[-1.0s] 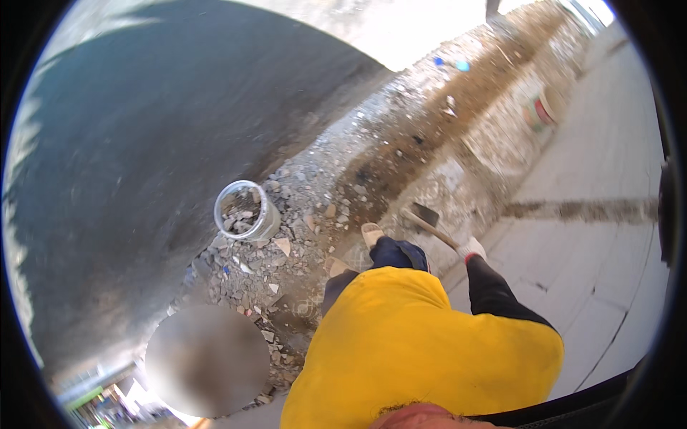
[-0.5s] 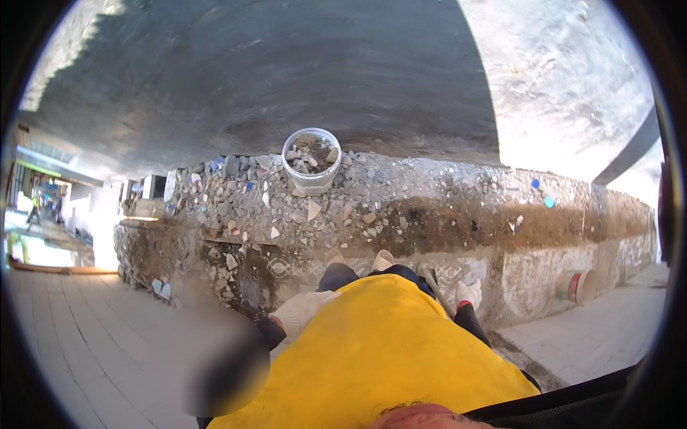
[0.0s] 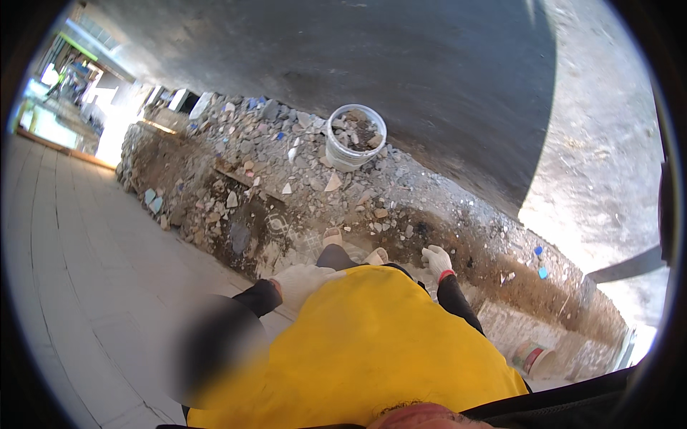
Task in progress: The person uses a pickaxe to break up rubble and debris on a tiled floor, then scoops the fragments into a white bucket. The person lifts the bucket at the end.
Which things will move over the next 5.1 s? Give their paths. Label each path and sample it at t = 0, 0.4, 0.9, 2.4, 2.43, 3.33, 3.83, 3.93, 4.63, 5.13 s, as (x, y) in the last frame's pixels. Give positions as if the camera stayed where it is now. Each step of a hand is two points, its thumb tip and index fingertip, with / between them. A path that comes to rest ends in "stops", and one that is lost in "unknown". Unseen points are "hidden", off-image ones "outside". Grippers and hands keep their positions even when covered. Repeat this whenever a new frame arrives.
left hand: (323, 299)/(345, 274) (323, 304)/(346, 276) (321, 310)/(344, 280) (318, 309)/(345, 278) (318, 309)/(345, 277) (314, 312)/(344, 272) (314, 287)/(332, 266) (309, 280)/(327, 259) (253, 214)/(251, 198) (254, 213)/(249, 207)
right hand: (424, 251)/(425, 251) (426, 263)/(427, 267) (420, 265)/(423, 262) (419, 262)/(423, 259) (419, 262)/(423, 258) (421, 247)/(420, 252) (428, 250)/(442, 256) (427, 246)/(441, 252) (379, 185)/(395, 182) (337, 149)/(353, 147)

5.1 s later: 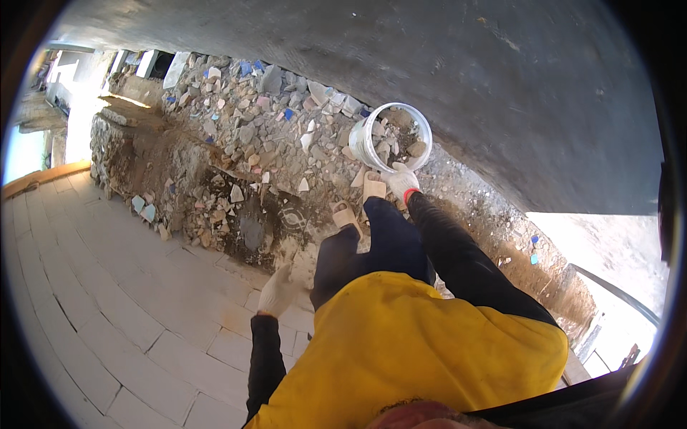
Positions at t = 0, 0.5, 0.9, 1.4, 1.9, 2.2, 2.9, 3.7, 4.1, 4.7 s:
white paint bucket of rubble: (392, 138) (396, 140) (399, 141) (382, 155) (378, 155) (381, 154) (392, 173) (395, 176) (394, 202) (398, 172)
left hand: (302, 284)/(288, 265) (320, 268)/(308, 259) (328, 265)/(319, 255) (324, 263)/(315, 254) (320, 261)/(315, 254) (319, 266)/(313, 258) (341, 183)/(340, 179) (343, 160)/(355, 161) (346, 207)/(354, 204) (320, 230)/(339, 214)
right hand: (382, 176)/(396, 165) (368, 148)/(373, 145) (374, 142)/(387, 146) (355, 177)/(370, 180) (340, 168)/(356, 178) (343, 168)/(355, 175) (384, 210)/(388, 206) (382, 199)/(390, 193) (385, 219)/(395, 218) (364, 280)/(397, 266)

